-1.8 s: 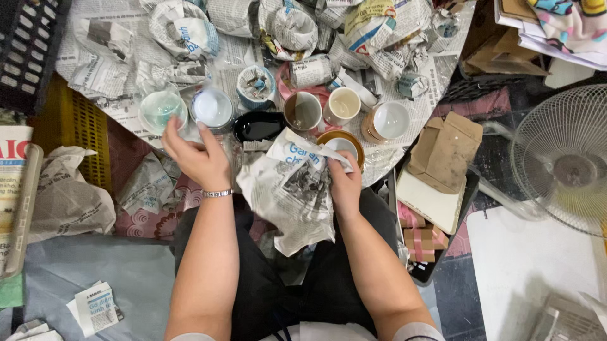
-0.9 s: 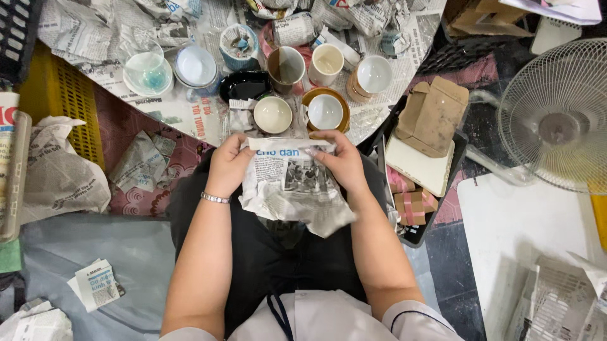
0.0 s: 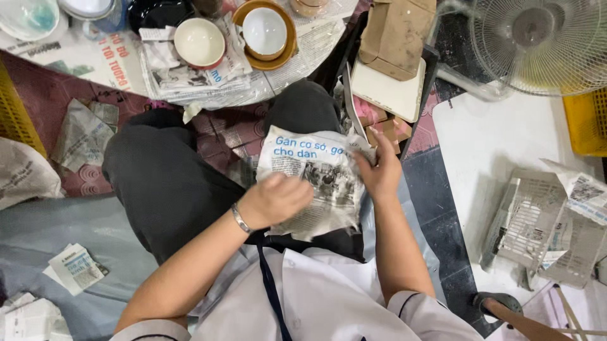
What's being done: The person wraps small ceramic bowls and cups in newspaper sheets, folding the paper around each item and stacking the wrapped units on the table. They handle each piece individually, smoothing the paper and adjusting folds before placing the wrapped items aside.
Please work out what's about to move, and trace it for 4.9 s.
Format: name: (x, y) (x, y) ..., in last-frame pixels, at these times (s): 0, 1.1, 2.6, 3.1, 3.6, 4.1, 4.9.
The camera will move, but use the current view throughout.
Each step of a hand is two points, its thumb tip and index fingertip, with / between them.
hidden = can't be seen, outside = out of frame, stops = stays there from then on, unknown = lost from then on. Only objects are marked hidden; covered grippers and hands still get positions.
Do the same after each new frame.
newspaper sheet with blue headline: (313, 180) (315, 187) (305, 181) (305, 178) (305, 180) (310, 174) (310, 161)
left hand: (304, 196)/(303, 191) (298, 244)/(309, 200) (257, 174)/(257, 183) (278, 200)/(277, 190) (268, 185)/(270, 193) (274, 184)/(257, 142) (280, 169)/(255, 129)
right hand: (353, 154)/(376, 133) (347, 217)/(351, 207) (350, 194)/(349, 189) (351, 173)/(349, 169) (354, 161)/(349, 161) (351, 156)/(355, 142) (350, 152)/(348, 129)

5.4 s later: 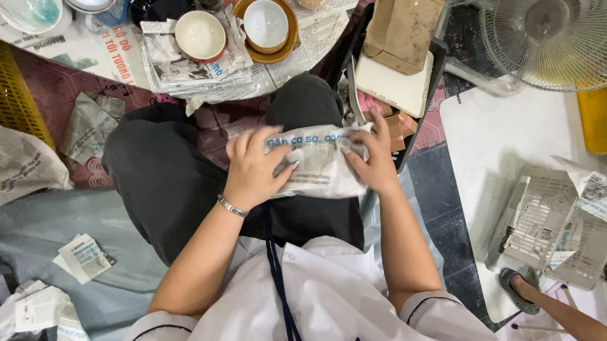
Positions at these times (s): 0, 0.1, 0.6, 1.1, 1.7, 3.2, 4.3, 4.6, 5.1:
newspaper sheet with blue headline: (315, 163) (316, 164) (314, 170) (314, 171) (315, 170) (323, 166) (325, 172) (325, 165) (320, 165)
left hand: (292, 167)/(288, 150) (291, 166)/(287, 153) (280, 146)/(277, 134) (331, 213)/(331, 170) (287, 167)/(260, 143) (283, 157)/(276, 145) (301, 174)/(294, 142) (301, 162)/(293, 126) (292, 134)/(284, 112)
right hand: (349, 150)/(355, 141) (344, 148)/(348, 143) (356, 143)/(361, 138) (358, 146)/(358, 140) (354, 148)/(357, 145) (357, 147)/(363, 143) (363, 147)/(376, 129) (360, 148)/(375, 132) (356, 151)/(367, 135)

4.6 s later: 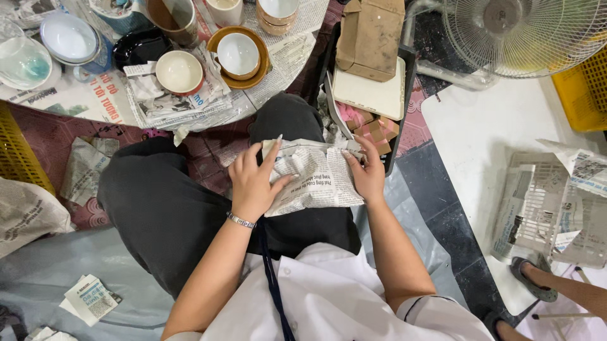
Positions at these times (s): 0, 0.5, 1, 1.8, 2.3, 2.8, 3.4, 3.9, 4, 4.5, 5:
newspaper sheet with blue headline: (313, 177) (308, 177) (312, 188) (306, 187) (305, 185) (307, 188) (303, 180) (293, 173) (294, 174) (290, 188) (275, 192)
left hand: (289, 177)/(276, 144) (277, 151)/(267, 132) (290, 175)/(274, 165) (262, 162)/(262, 160) (257, 161)/(253, 157) (277, 193)/(252, 145) (263, 185)/(243, 152) (251, 183)/(226, 152) (257, 188)/(229, 157) (256, 215)/(238, 186) (260, 221)/(241, 193)
right hand: (346, 156)/(358, 139) (341, 160)/(350, 143) (347, 155)/(356, 142) (349, 157)/(356, 143) (352, 154)/(361, 136) (349, 148)/(353, 132) (331, 155)/(336, 134) (299, 214)/(291, 183) (308, 214)/(292, 180) (317, 185)/(306, 171) (311, 205)/(293, 202)

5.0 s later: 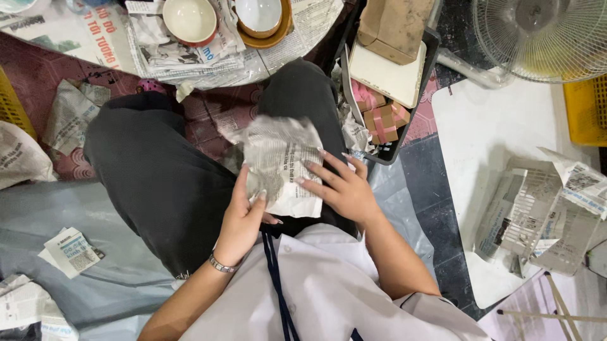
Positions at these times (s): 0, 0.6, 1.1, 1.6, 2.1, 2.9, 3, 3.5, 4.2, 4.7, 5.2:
newspaper sheet with blue headline: (284, 169) (287, 168) (301, 144) (295, 146) (301, 159) (294, 157) (289, 159) (284, 162) outside outside outside
red bowl with cream interior: (190, 20) (190, 20) (190, 20) (190, 20) (190, 20) (190, 20) (190, 20) (190, 20) (190, 20) (213, 8) (179, 9)
left hand: (264, 197)/(246, 166) (278, 226)/(314, 207) (254, 185)/(250, 162) (317, 210)/(315, 197) (323, 222)/(326, 209) (274, 180)/(253, 138) (273, 167)/(250, 134) (271, 162)/(264, 156) (105, 59)/(105, 45) (154, 54)/(143, 67) (183, 61)/(152, 42)
right hand: (319, 187)/(302, 181) (321, 167)/(313, 165) (341, 143)/(334, 137) (342, 154)/(331, 144) (344, 156)/(326, 137) (320, 157)/(336, 167) (317, 153)/(331, 152) (316, 155)/(331, 150) (225, 59)/(219, 33) (237, 57)/(234, 42) (225, 72)/(206, 55)

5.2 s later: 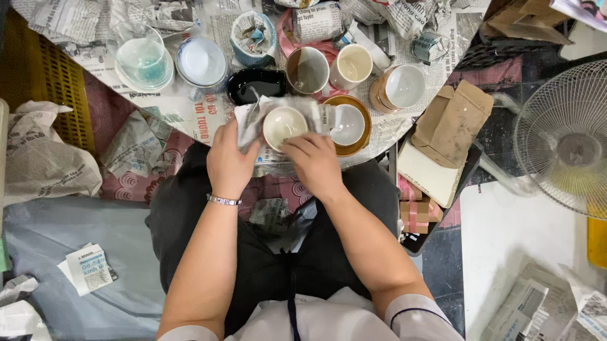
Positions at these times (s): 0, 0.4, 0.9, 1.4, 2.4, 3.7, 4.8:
newspaper-wrapped cylindrical cup: (318, 22) (318, 22) (318, 22) (327, 37) (331, 186) (296, 176) (296, 176)
left hand: (259, 140)/(237, 120) (262, 147)/(256, 140) (303, 203)/(295, 187) (306, 209)/(301, 195) (281, 175)/(282, 170) (282, 175)/(281, 166) (283, 184)/(273, 168)
right hand: (295, 160)/(284, 146) (285, 158)/(282, 139) (327, 140)/(330, 122) (342, 56)/(339, 16) (315, 203)/(341, 167) (298, 195)/(300, 159) (303, 190)/(304, 162)

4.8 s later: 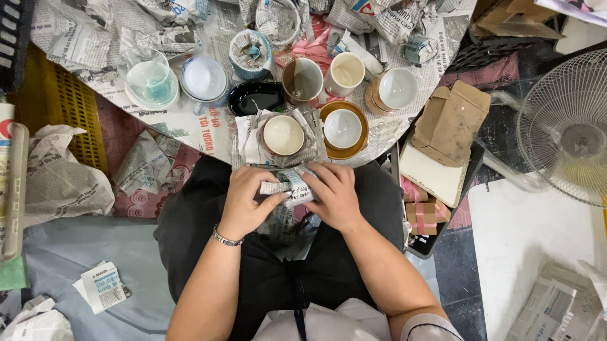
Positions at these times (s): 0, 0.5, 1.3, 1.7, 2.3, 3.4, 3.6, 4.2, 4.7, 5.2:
newspaper-wrapped cylindrical cup: (294, 187) (301, 178) (296, 184) (294, 186) (295, 182) (330, 337) (332, 335) (311, 329) outside outside
left hand: (284, 195)/(273, 180) (276, 195)/(272, 191) (284, 194)/(274, 185) (279, 190)/(274, 182) (273, 190)/(270, 187) (314, 320)/(312, 298) (308, 317)/(303, 312) (290, 300)/(279, 295) outside outside
right hand: (304, 199)/(303, 172) (302, 199)/(315, 159) (306, 198)/(299, 174) (304, 198)/(299, 173) (303, 200)/(306, 163) (329, 313)/(346, 291) (331, 313)/(350, 289) (313, 313)/(330, 283) (313, 325)/(321, 287) (311, 332)/(306, 290)

